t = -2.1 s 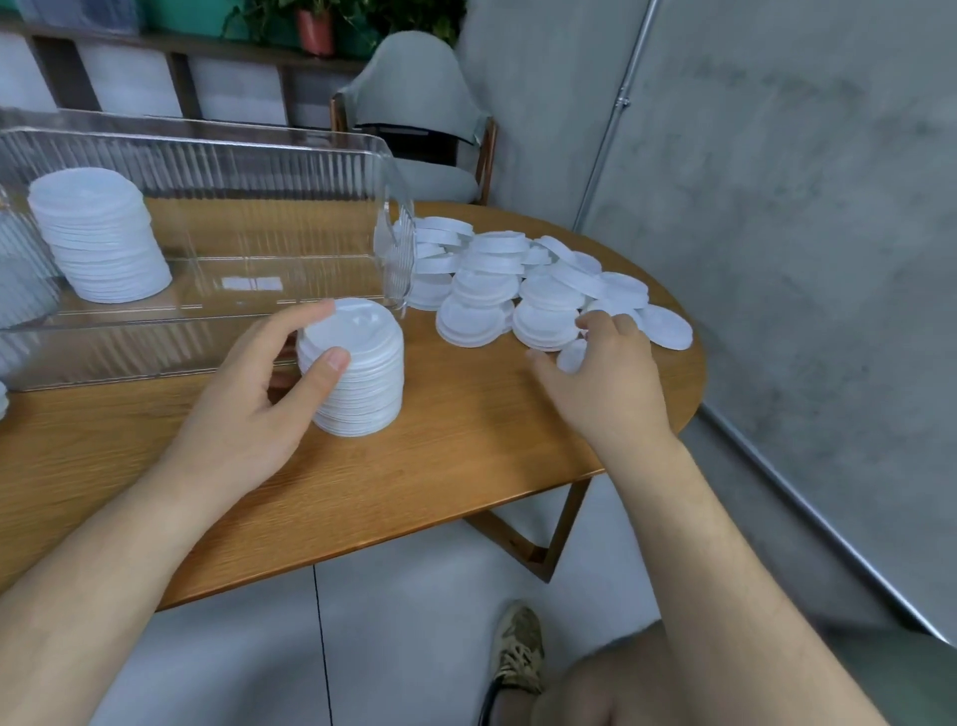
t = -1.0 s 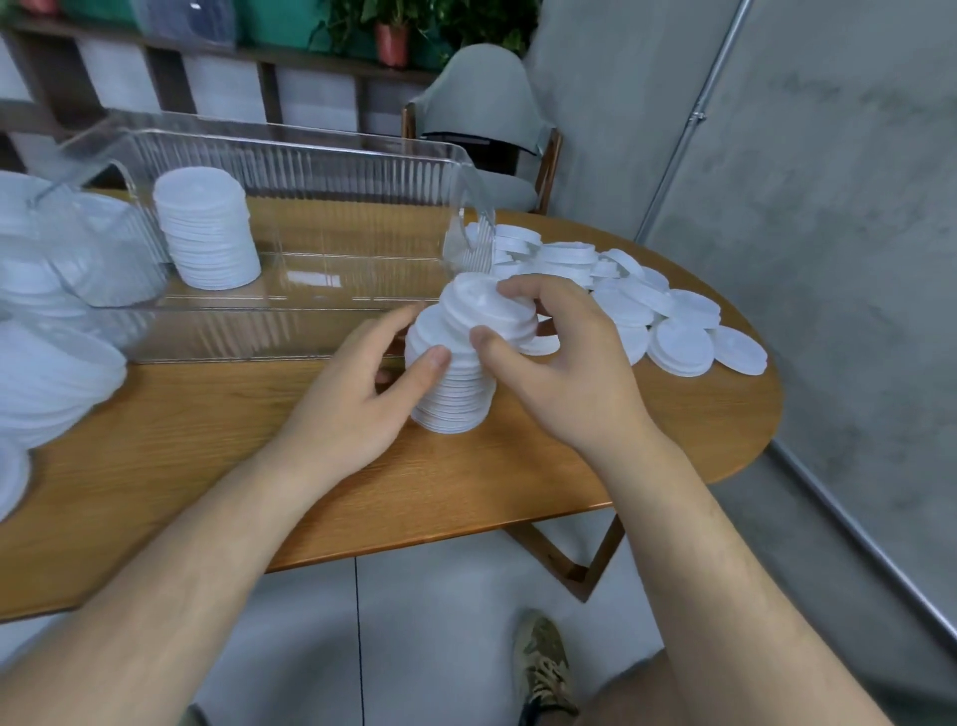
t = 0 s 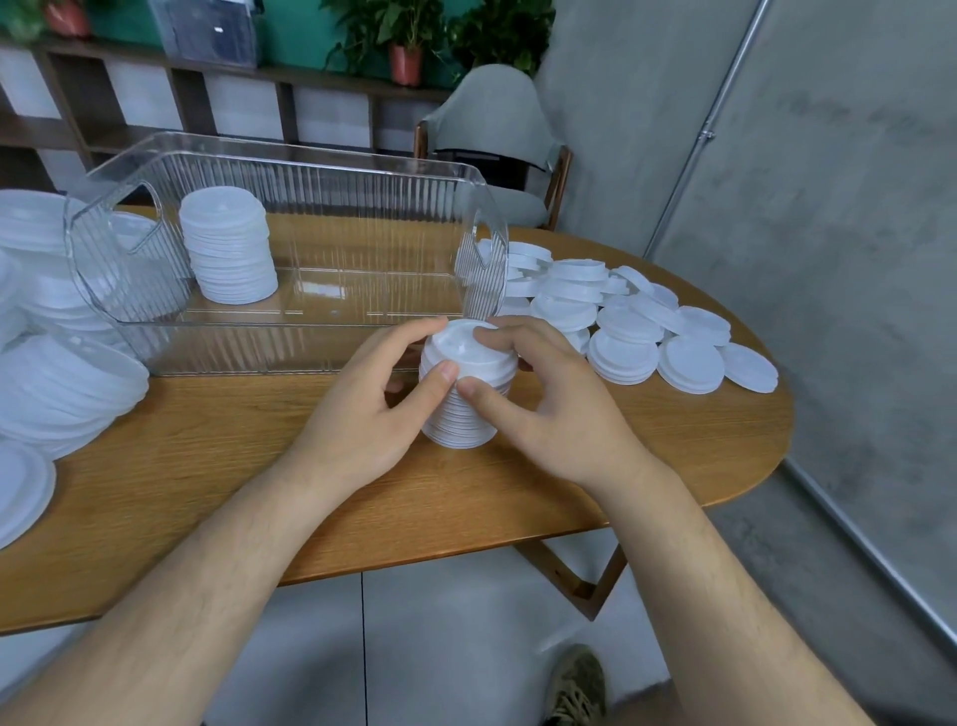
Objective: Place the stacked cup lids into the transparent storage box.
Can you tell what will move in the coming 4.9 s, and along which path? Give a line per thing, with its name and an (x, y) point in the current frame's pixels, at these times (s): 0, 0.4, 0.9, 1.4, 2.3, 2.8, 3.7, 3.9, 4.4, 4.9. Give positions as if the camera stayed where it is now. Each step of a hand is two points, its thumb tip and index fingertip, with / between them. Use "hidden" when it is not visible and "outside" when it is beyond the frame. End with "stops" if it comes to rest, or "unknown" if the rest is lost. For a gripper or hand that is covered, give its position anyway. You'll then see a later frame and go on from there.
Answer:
tall stack of white cup lids: (464, 386) (483, 384) (495, 382) (494, 382) (491, 391) (488, 384) (493, 378) stops
white cup lid: (470, 346) (488, 341) (499, 342) (498, 340) hidden hidden hidden hidden hidden hidden
small bunch of white cup lids: (622, 356) (622, 356) (618, 348) (625, 355) (510, 318) (503, 321) (511, 322) (503, 327) (499, 326) (508, 329)
small bunch of white cup lids: (630, 322) (630, 322) (630, 322) (630, 322) (630, 322) (630, 322) (630, 322) (630, 322) (630, 322) (629, 343)
left hand: (447, 365)/(447, 317) (463, 363)/(464, 316) (474, 362)/(474, 311) (475, 364)/(473, 311) (477, 367)/(468, 314) (510, 369)/(477, 306) (526, 371)/(454, 282) (517, 376)/(478, 292) (505, 370)/(469, 297) (512, 376)/(499, 310)
right hand: (466, 383)/(478, 337) (555, 330)/(553, 318) (590, 350)/(642, 328) (600, 356)/(655, 336) (516, 339)/(527, 305) (511, 336)/(517, 305) (513, 342)/(515, 309) (504, 352)/(503, 318) (500, 349)/(501, 314) (571, 329)/(569, 303)

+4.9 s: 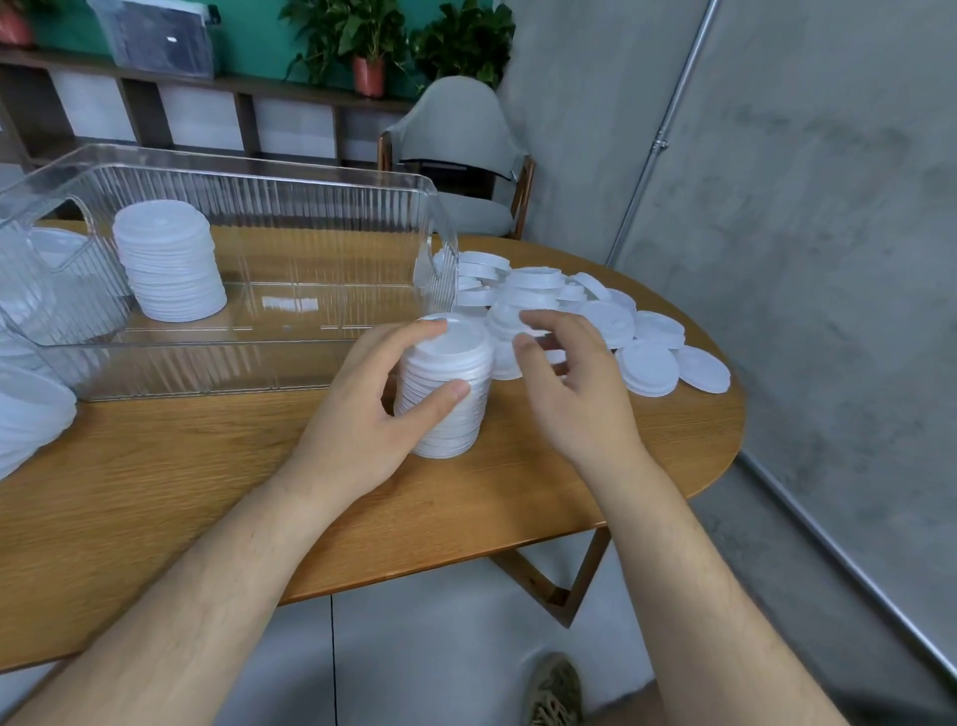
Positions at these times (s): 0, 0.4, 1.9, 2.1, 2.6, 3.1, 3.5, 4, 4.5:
tall stack of white cup lids: (446, 388) (446, 387) (444, 383) (447, 382) (441, 387) (326, 240) (296, 230) (299, 264) (282, 256)
small bunch of white cup lids: (582, 363) (577, 361) (443, 328) (448, 332) (439, 339) hidden hidden hidden hidden
left hand: (460, 388)/(446, 322) (458, 390)/(449, 327) (457, 439)/(412, 349) (462, 447)/(417, 350) (468, 461)/(427, 375) (365, 337)/(299, 252) (321, 295)/(294, 247) (319, 325)/(276, 286) (281, 329)/(283, 326)
right hand: (520, 338)/(519, 312) (546, 376)/(605, 348) (454, 361)/(447, 321) (458, 366)/(450, 324) (443, 372)/(438, 336) (327, 178)/(320, 152) (292, 191)/(290, 177) (296, 238)/(297, 220) (284, 225)/(284, 207)

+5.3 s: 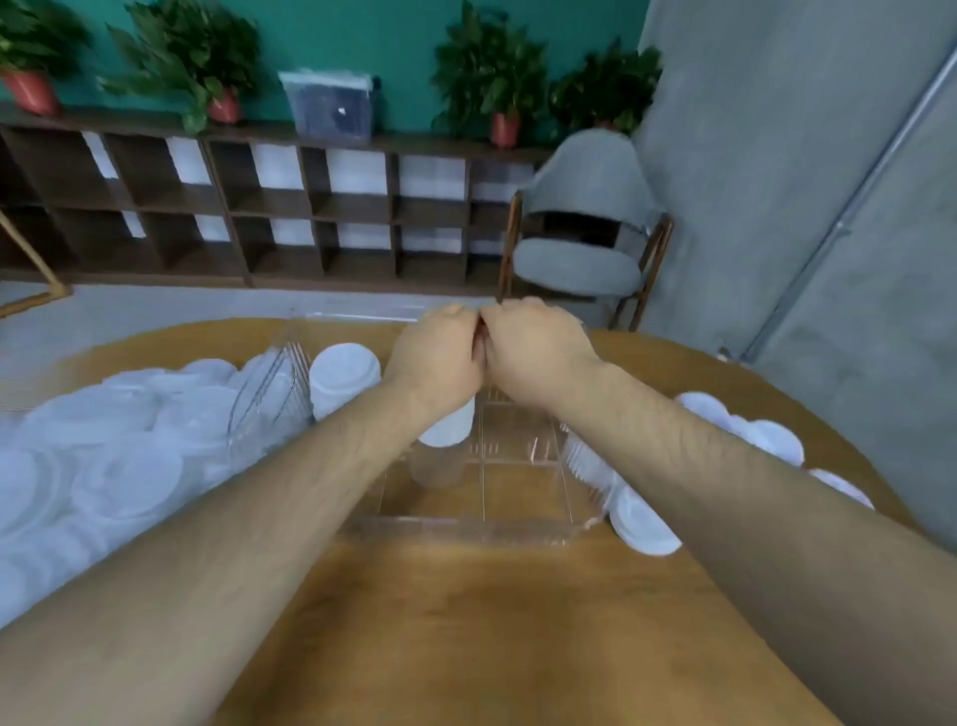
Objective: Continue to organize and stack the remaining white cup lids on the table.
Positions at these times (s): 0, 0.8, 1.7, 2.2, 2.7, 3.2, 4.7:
short stack of white cup lids: (765, 496) (765, 496) (765, 496) (760, 493) (762, 538) (624, 627) (611, 614)
small bunch of white cup lids: (646, 522) (646, 522) (646, 522) (646, 522) (646, 522) (646, 522) (673, 547)
left hand: (478, 331)/(474, 341) (671, 575)/(662, 577) (693, 544)/(635, 470) (685, 543)/(633, 473) (688, 602)/(644, 516) (635, 682)/(617, 565) (621, 656)/(607, 556)
right hand: (494, 341)/(488, 326) (716, 595)/(708, 608) (709, 516)/(730, 488) (746, 503)/(791, 490) (745, 554)/(794, 533) (631, 669)/(641, 596) (657, 576)/(711, 564)

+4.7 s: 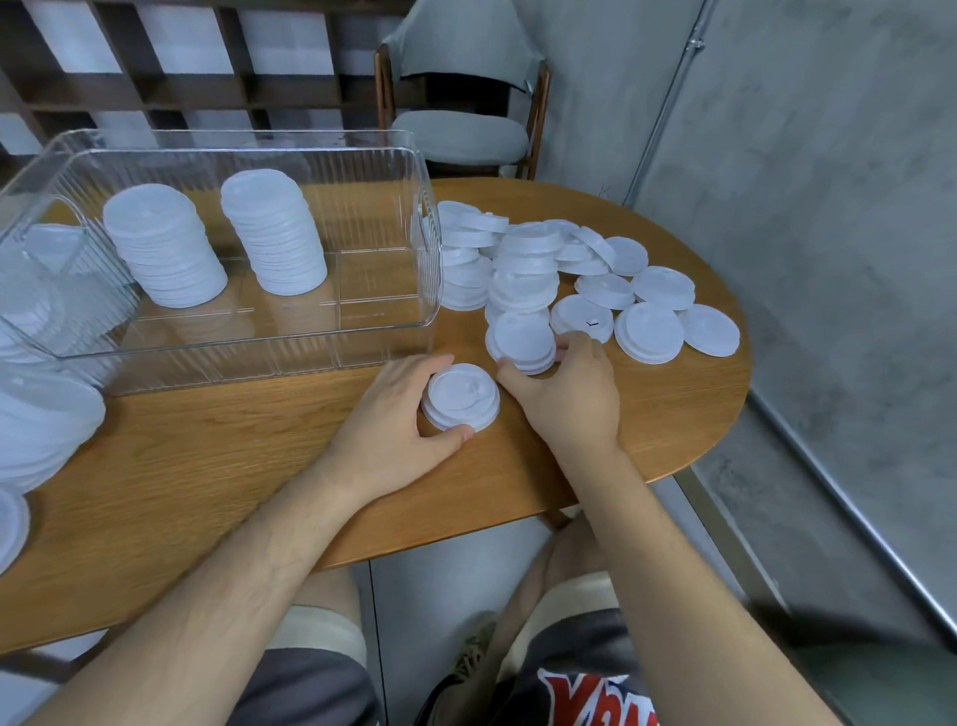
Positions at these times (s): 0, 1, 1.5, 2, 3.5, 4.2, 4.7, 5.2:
short stack of white cup lids: (461, 398) (480, 425) (494, 428) (494, 428) (491, 429) (490, 425) stops
small bunch of white cup lids: (522, 341) (480, 407) (497, 417) (497, 417) hidden hidden hidden hidden
small bunch of white cup lids: (531, 238) (531, 238) (531, 238) (534, 237) (493, 403) stops
left hand: (468, 426)/(451, 349) (472, 430)/(467, 373) (529, 333)/(517, 296) (521, 239)/(508, 257) (480, 424)/(468, 378) (474, 423)/(467, 372) (489, 381)/(476, 335) (522, 267)/(499, 265)
right hand: (502, 362)/(552, 347) (483, 446)/(502, 388) (549, 326)/(560, 296) (537, 239)/(556, 212) (498, 435)/(518, 388) (496, 438)/(518, 385) (518, 381)/(534, 342) (539, 272)/(556, 253)

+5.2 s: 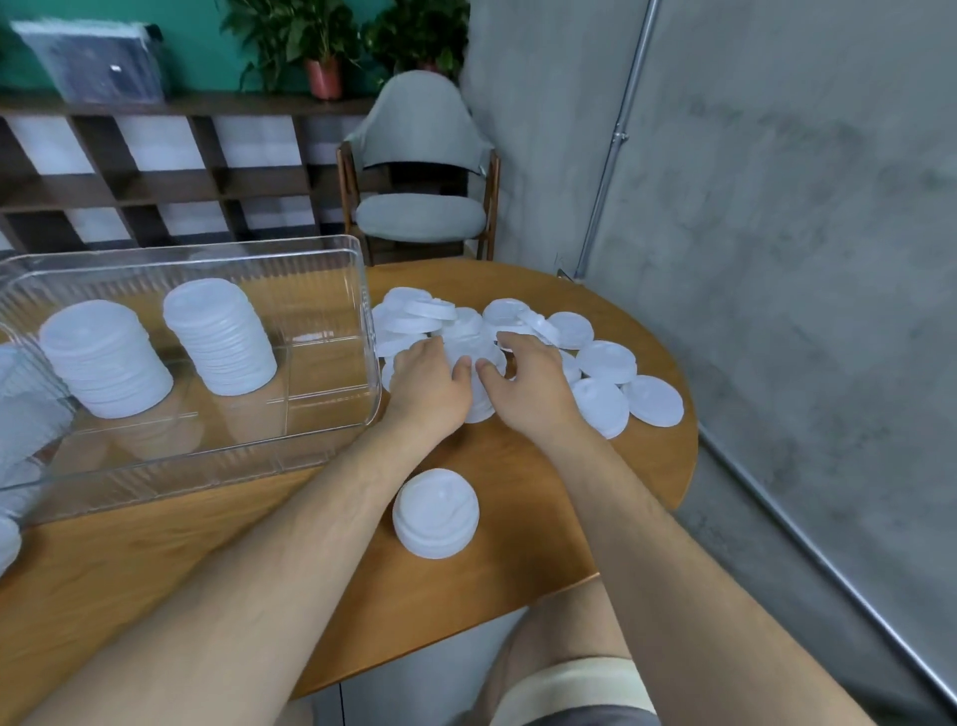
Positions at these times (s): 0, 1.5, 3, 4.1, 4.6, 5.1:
small bunch of white cup lids: (474, 355) (437, 490) (447, 499) hidden hidden hidden
small bunch of white cup lids: (464, 390) (464, 390) (469, 379) (449, 483) (448, 497) (450, 501)
left hand: (465, 355)/(445, 352) (418, 522)/(414, 468) (458, 398)/(450, 373) (439, 520)/(429, 457) (436, 529)/(428, 471) (440, 486)/(434, 438)
right hand: (481, 359)/(499, 338) (444, 527)/(462, 472) (467, 411)/(493, 368) (456, 518)/(471, 464) (455, 530)/(464, 474) (488, 473)/(488, 442)

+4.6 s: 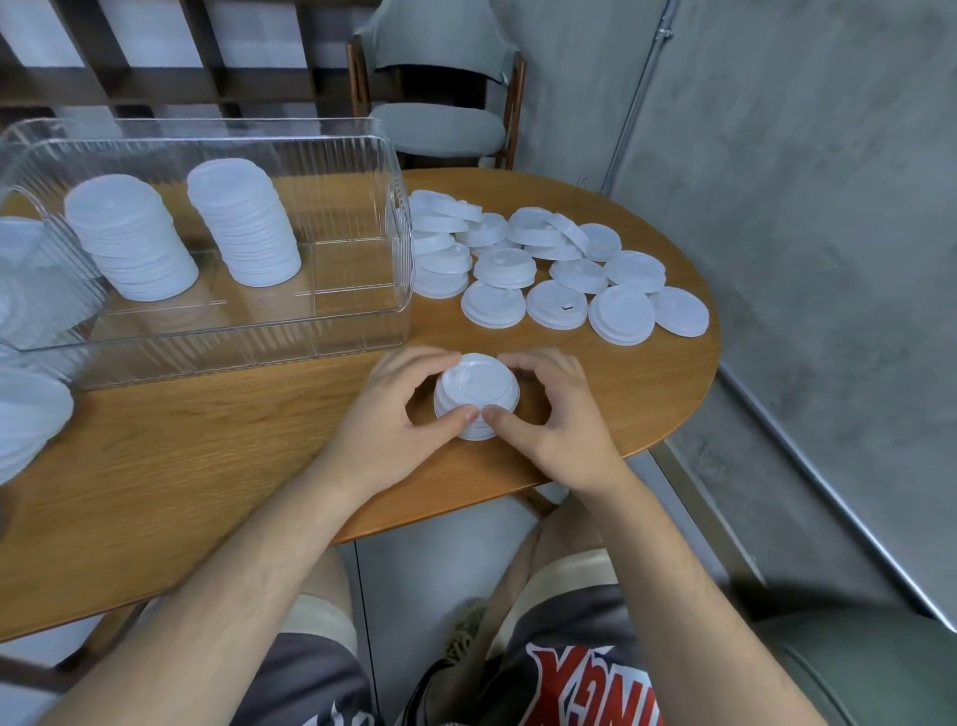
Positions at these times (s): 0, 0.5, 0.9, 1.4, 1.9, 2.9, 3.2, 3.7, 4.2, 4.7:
small bunch of white cup lids: (492, 304) (492, 304) (498, 302) (497, 312) (495, 330) (479, 377) (479, 387) stops
left hand: (468, 410)/(460, 358) (474, 369)/(467, 327) (499, 304)/(487, 295) (496, 325)/(481, 299) (494, 352)/(480, 301) (467, 398)/(460, 350) (468, 410)/(463, 361) (486, 349)/(481, 314) (491, 282)/(479, 274) (491, 275)/(480, 244)
right hand: (488, 409)/(495, 363) (521, 358)/(520, 333) (511, 319)/(521, 285) (510, 326)/(525, 295) (512, 345)/(522, 307) (495, 400)/(502, 359) (495, 413)/(503, 370) (508, 356)/(512, 321) (501, 286)/(524, 259) (508, 288)/(527, 262)

